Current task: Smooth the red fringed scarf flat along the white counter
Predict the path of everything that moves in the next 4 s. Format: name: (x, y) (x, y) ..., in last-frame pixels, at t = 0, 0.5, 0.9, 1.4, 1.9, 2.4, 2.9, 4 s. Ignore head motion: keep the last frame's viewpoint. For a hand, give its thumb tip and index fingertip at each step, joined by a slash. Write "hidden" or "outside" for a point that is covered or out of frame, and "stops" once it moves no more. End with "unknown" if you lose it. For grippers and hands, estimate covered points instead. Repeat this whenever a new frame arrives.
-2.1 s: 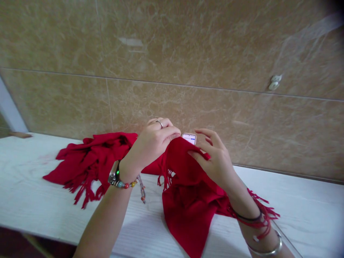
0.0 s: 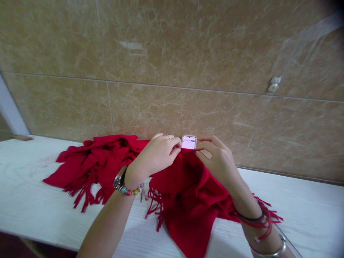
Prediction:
left hand: (180, 148)/(181, 151) (188, 158)/(188, 148) (183, 144)/(184, 149) (181, 143)/(180, 149) (175, 139)/(172, 147) (173, 137)/(171, 144) (185, 157)/(187, 154) (187, 165)/(188, 147)
right hand: (198, 150)/(193, 152) (197, 150)/(194, 150) (191, 153)/(186, 151) (180, 155)/(179, 150) (202, 148)/(197, 145) (210, 144)/(206, 144) (195, 148)/(198, 159) (200, 148)/(200, 154)

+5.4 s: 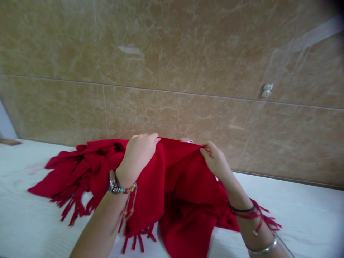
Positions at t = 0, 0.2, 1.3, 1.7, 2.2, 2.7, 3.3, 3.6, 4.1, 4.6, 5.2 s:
red fringed scarf: (185, 192) (185, 193) (188, 197) (186, 197) (187, 197) (185, 196) (185, 198) (185, 200) (185, 201) (191, 195) (196, 177)
left hand: (159, 139)/(156, 143) (168, 145)/(168, 150) (177, 159)/(181, 154) (168, 149)/(170, 153) (178, 158)/(183, 155) (160, 151)/(164, 154) (173, 154)/(176, 156) (174, 147)/(176, 151) (170, 151)/(175, 155) (178, 138)/(185, 140) (135, 132)/(133, 127)
right hand: (203, 149)/(201, 150) (196, 154)/(193, 148) (195, 157)/(188, 158) (192, 157)/(188, 158) (195, 158)/(187, 159) (191, 157)/(188, 161) (190, 158)/(186, 160) (189, 160)/(186, 161) (199, 164)/(192, 163) (208, 157)/(200, 156) (218, 147)/(210, 149)

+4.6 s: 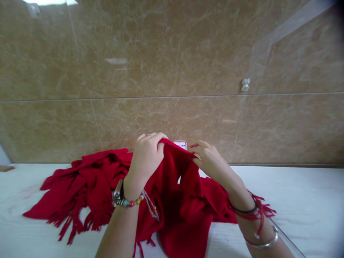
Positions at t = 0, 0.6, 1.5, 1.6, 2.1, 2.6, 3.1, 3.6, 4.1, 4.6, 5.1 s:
red fringed scarf: (180, 195) (185, 178) (181, 194) (170, 161) (184, 194) (180, 190) (177, 190) (173, 200) (173, 182) (173, 186) (171, 171)
left hand: (161, 143)/(169, 144) (122, 142)/(121, 138) (146, 137)/(153, 136) (122, 135)/(131, 131) (177, 167)/(179, 157) (169, 152)/(172, 150) (160, 144)/(166, 144) (165, 149)/(168, 150) (156, 145)/(158, 149) (155, 144)/(156, 148) (135, 140)/(138, 141)
right hand: (195, 156)/(188, 157) (204, 146)/(198, 148) (198, 151)/(191, 149) (202, 151)/(194, 148) (195, 159)/(184, 158) (186, 157)/(184, 160) (185, 158)/(183, 160) (164, 169)/(171, 155) (197, 149)/(192, 150) (186, 161)/(184, 161) (202, 146)/(198, 147)

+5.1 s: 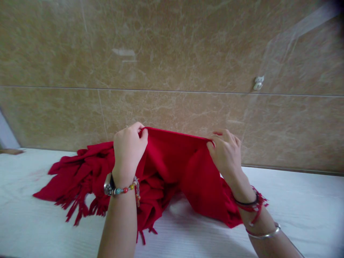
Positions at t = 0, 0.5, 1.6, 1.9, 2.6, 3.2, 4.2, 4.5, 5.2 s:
red fringed scarf: (177, 165) (184, 179) (174, 172) (178, 175) (174, 178) (172, 169) (171, 169) (177, 176) (174, 169)
left hand: (143, 131)/(145, 133) (179, 143)/(186, 144) (164, 153)/(165, 139) (181, 149)/(188, 149) (181, 159)/(183, 142) (164, 137)/(170, 137) (164, 141)/(168, 139) (181, 146)/(185, 147) (172, 140)/(173, 140)
right hand: (210, 141)/(205, 142) (199, 148)/(195, 148) (200, 148)/(195, 150) (198, 149)/(193, 149) (197, 146)/(194, 148) (193, 151)/(188, 149) (191, 151)/(187, 150) (196, 147)/(192, 146) (203, 139)/(201, 144)

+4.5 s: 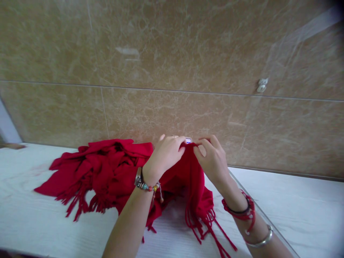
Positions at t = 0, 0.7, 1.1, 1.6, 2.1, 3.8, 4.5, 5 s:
red fringed scarf: (177, 176) (174, 168) (176, 177) (177, 177) (172, 175) (170, 182) (176, 163) (176, 158)
left hand: (182, 145)/(186, 147) (174, 139)/(174, 139) (184, 141)/(186, 144) (183, 141)/(180, 145) (176, 136)/(174, 140) (165, 165)/(164, 165) (144, 138)/(149, 138) (142, 132)/(143, 132)
right hand: (197, 147)/(193, 146) (205, 140)/(202, 144) (193, 148)/(192, 149) (196, 150)/(193, 153) (208, 148)/(204, 151) (258, 136)/(259, 137) (260, 144)/(266, 144) (277, 147)/(275, 146)

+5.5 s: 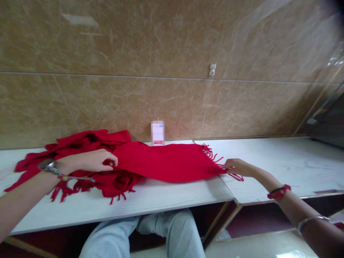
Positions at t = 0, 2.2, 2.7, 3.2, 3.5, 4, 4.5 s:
red fringed scarf: (150, 162) (150, 174) (147, 174) (150, 175) (155, 182) stops
left hand: (129, 155)/(129, 157) (91, 182)/(95, 156) (56, 164)/(72, 148) unknown
right hand: (229, 172)/(226, 174) (162, 168)/(161, 162) (163, 168)/(162, 162) (161, 170)/(160, 163) (164, 172)/(164, 163) (177, 154)/(178, 147) (181, 155)/(183, 149)

